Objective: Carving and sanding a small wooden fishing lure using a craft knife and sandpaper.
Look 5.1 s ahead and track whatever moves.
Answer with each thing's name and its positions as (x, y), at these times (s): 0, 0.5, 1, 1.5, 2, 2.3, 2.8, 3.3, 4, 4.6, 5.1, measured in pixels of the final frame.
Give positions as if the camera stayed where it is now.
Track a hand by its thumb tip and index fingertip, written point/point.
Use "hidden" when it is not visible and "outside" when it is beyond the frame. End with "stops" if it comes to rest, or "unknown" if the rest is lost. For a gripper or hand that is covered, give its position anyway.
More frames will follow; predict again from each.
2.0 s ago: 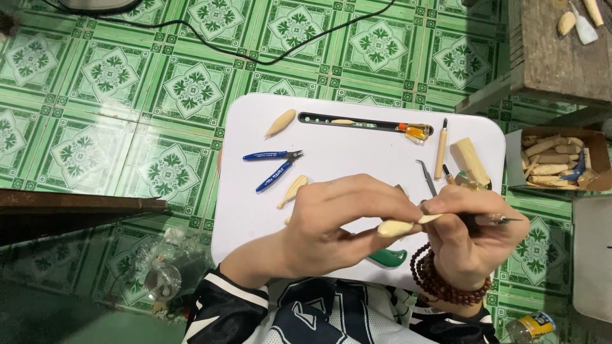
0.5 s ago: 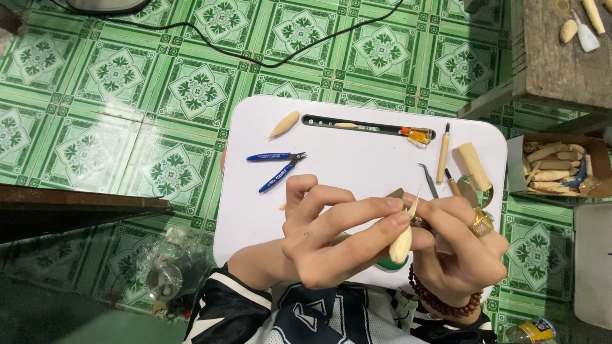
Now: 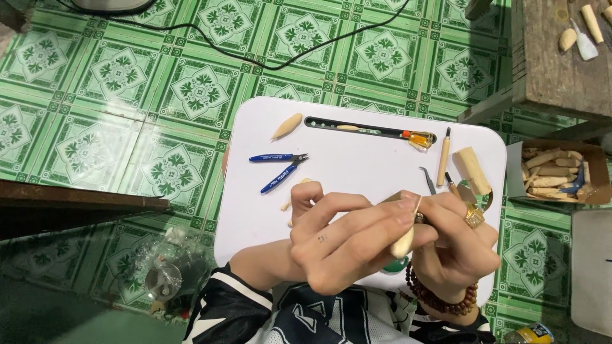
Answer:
small carved wooden lure with thin tail: (404, 237) (407, 220) (402, 219) (402, 218) (395, 219) (393, 217) (397, 218) (398, 219) (407, 214) (399, 219) (394, 212)
metal craft knife: (421, 218) (419, 211) (412, 204) (411, 201) (420, 206) (421, 207) (418, 207) (418, 208) (418, 206) (418, 207) (423, 209)
left hand: (427, 233)/(408, 215) (431, 230)/(404, 227) (431, 224)/(403, 216) (428, 221)/(401, 213) (424, 228)/(393, 207) (417, 231)/(394, 206) (417, 234)/(394, 206) (411, 232)/(400, 207) (419, 224)/(405, 220) (428, 237)/(394, 215) (422, 232)/(410, 192)
right hand: (411, 224)/(417, 196) (408, 212)/(409, 191) (403, 208)/(404, 189) (401, 206)/(401, 186) (403, 222)/(425, 193) (417, 213)/(425, 187) (416, 219)/(424, 192) (414, 220)/(424, 189) (415, 203)/(417, 183) (410, 210)/(423, 188) (422, 218)/(430, 194)

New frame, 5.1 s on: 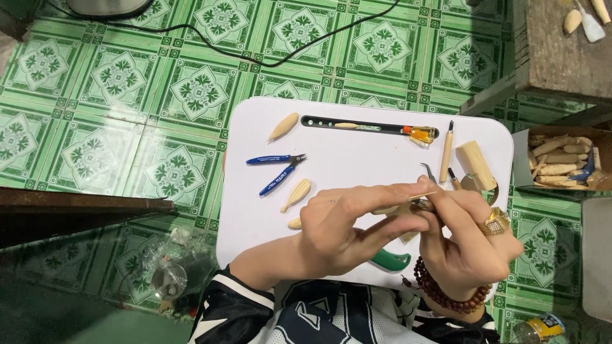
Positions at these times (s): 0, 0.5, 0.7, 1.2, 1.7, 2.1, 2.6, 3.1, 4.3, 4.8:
small carved wooden lure with thin tail: (392, 207) (385, 209) (385, 206) (384, 205) (386, 204) (384, 203) (383, 199) (383, 203) stops
left hand: (421, 227)/(407, 187) (407, 213)/(408, 189) (409, 213)/(409, 185) (407, 206)/(408, 185) stops
right hand: (422, 212)/(430, 188) (422, 206)/(430, 184) (422, 203)/(430, 182) (415, 204)/(429, 181) (415, 201)/(427, 184) (419, 206)/(429, 182) (413, 202)/(425, 179) (418, 205)/(428, 176) (423, 205)/(427, 173) (418, 201)/(429, 176)

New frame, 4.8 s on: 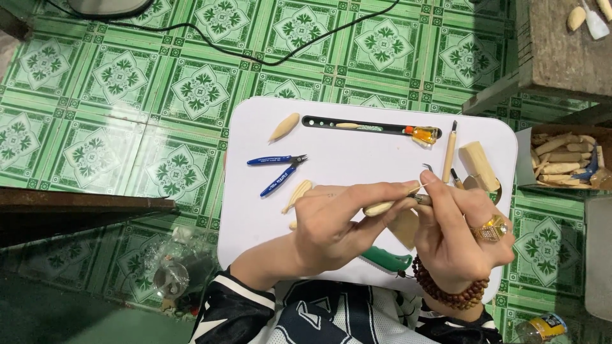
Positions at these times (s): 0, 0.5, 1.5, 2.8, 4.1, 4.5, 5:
small carved wooden lure with thin tail: (383, 206) (385, 206) (380, 198) (369, 158) (387, 170) stops
metal craft knife: (425, 200) (431, 197) (422, 195) (411, 182) (404, 187) stops
left hand: (406, 205)/(402, 187) (412, 211)/(408, 188) (391, 201)/(407, 185) (375, 168)/(373, 127) (394, 187)/(402, 150) (390, 183)/(404, 155) (391, 181)/(401, 155)
right hand: (419, 201)/(431, 176) (430, 198)/(438, 174) (421, 194)/(427, 173) (406, 190)/(405, 171) (406, 192)/(407, 167) (406, 191)/(408, 168) (402, 188)/(410, 164)

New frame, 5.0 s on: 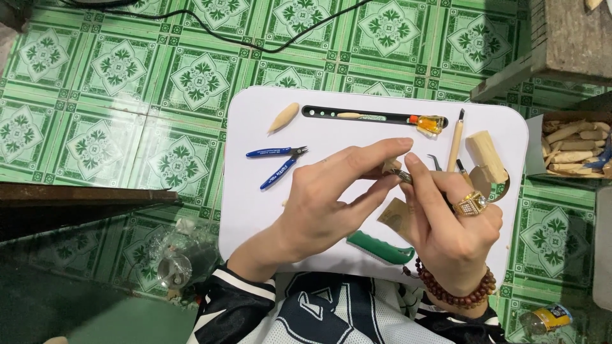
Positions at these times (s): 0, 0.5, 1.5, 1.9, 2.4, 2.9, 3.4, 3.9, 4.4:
small carved wooden lure with thin tail: (390, 166) (393, 166) (407, 177) (400, 167) (394, 162) (389, 161) stops
metal craft knife: (406, 178) (408, 177) (456, 197) (455, 181) (437, 173) (438, 176) stops
left hand: (393, 175)/(404, 148) (394, 176)/(404, 149) (405, 192)/(422, 159) (403, 185)/(412, 147) (398, 180)/(403, 138) (396, 179)/(399, 144) (397, 176)/(399, 143) (397, 175)/(399, 140) (395, 174)/(400, 137)
right hand: (406, 182)/(414, 156) (411, 180)/(416, 156) (418, 181)/(422, 174) (430, 169)/(430, 166) (420, 172)/(420, 166) (423, 176)/(421, 166) (425, 176)/(426, 167) (424, 181)/(424, 150) (422, 186)/(425, 149)

